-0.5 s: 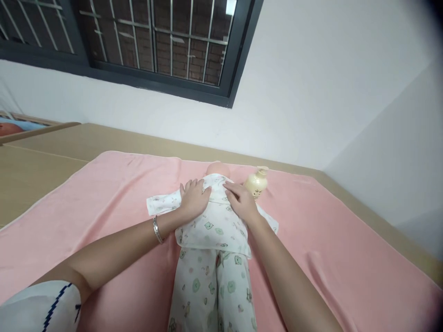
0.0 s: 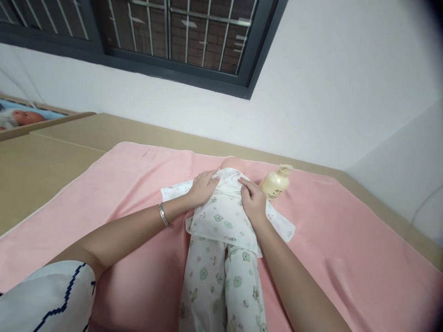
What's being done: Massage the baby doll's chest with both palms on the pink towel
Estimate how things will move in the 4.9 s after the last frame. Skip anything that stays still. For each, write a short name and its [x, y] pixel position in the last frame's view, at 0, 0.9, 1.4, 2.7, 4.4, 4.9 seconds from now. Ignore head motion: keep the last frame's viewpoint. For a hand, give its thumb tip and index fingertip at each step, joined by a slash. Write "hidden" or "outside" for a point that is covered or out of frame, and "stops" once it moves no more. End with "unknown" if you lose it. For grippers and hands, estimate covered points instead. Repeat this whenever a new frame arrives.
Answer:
baby doll in white patterned pajamas: [224, 231] [225, 227] [226, 225] [224, 238] [235, 239] [229, 238]
left hand: [215, 174]/[215, 169] [167, 157]/[154, 150] [172, 154]/[160, 146] [223, 190]/[217, 176] [232, 169]/[235, 159] [222, 172]/[227, 175]
right hand: [244, 186]/[236, 180] [245, 187]/[237, 181] [248, 187]/[239, 180] [245, 188]/[241, 184] [259, 192]/[254, 166] [234, 186]/[237, 178]

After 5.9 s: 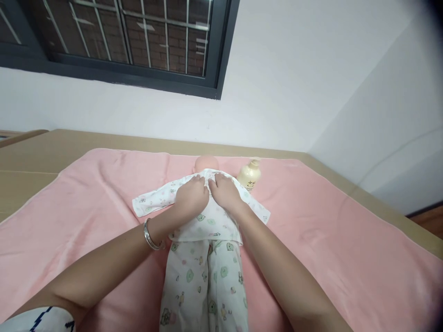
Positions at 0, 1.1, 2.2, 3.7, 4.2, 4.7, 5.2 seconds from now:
left hand: [203, 187]/[205, 181] [200, 178]/[201, 179] [201, 179]/[201, 178] [202, 182]/[202, 175] [202, 180]/[200, 180] [202, 184]/[202, 181] [206, 190]/[206, 181]
right hand: [211, 177]/[212, 180] [206, 182]/[208, 179] [208, 183]/[209, 186] [209, 181]/[207, 177] [207, 185]/[208, 179] [211, 183]/[207, 180] [211, 181]/[206, 179]

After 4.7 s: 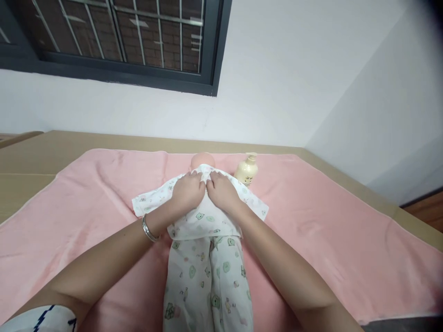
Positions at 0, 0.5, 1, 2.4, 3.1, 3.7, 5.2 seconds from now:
left hand: [201, 181]/[202, 178] [205, 187]/[206, 178] [198, 177]/[200, 175] [207, 187]/[210, 175] [228, 142]/[243, 148] [215, 154]/[229, 160] unknown
right hand: [210, 179]/[206, 177] [210, 178]/[205, 176] [206, 181]/[203, 175] [216, 177]/[208, 168] [248, 167]/[242, 158] [244, 167]/[245, 153] [212, 216]/[230, 152]

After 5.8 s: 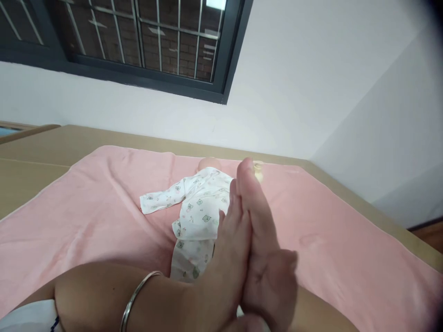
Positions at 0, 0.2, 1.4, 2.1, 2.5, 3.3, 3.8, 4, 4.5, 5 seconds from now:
baby doll in white patterned pajamas: [199, 231] [199, 231] [208, 229] stops

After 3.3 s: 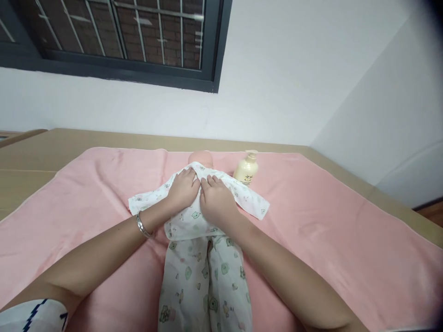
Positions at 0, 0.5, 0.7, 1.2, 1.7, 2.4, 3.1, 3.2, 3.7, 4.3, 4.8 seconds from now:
left hand: [196, 178]/[198, 173] [197, 179]/[200, 175] [197, 179]/[200, 174] [201, 184]/[200, 174] [202, 185]/[203, 176] [201, 183]/[202, 175] [199, 178]/[200, 171] [198, 179]/[199, 171] [200, 180]/[201, 175] [199, 178]/[203, 175] [201, 184]/[207, 178]
right hand: [202, 189]/[202, 178] [204, 186]/[204, 179] [204, 182]/[202, 181] [205, 180]/[206, 171] [206, 181]/[204, 178] [207, 180]/[208, 175] [204, 181]/[207, 170] [205, 181]/[207, 170] [206, 185]/[207, 177] [207, 183]/[205, 176] [209, 179]/[206, 176]

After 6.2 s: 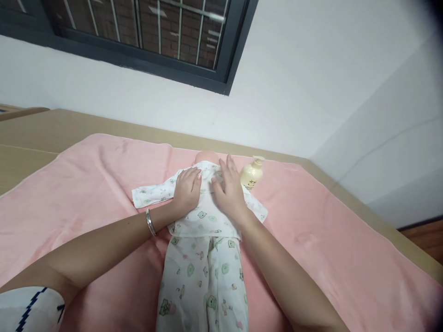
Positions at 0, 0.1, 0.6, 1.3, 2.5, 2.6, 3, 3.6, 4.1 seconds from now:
left hand: [198, 174]/[203, 171] [198, 174]/[203, 171] [201, 178]/[203, 171] [227, 147]/[241, 156] unknown
right hand: [212, 178]/[215, 160] [207, 182]/[208, 167] [216, 180]/[210, 168] [262, 167]/[257, 150] [183, 224]/[187, 175] [204, 199]/[212, 157] [170, 239]/[196, 176] [199, 190]/[201, 169] [206, 184]/[204, 173]

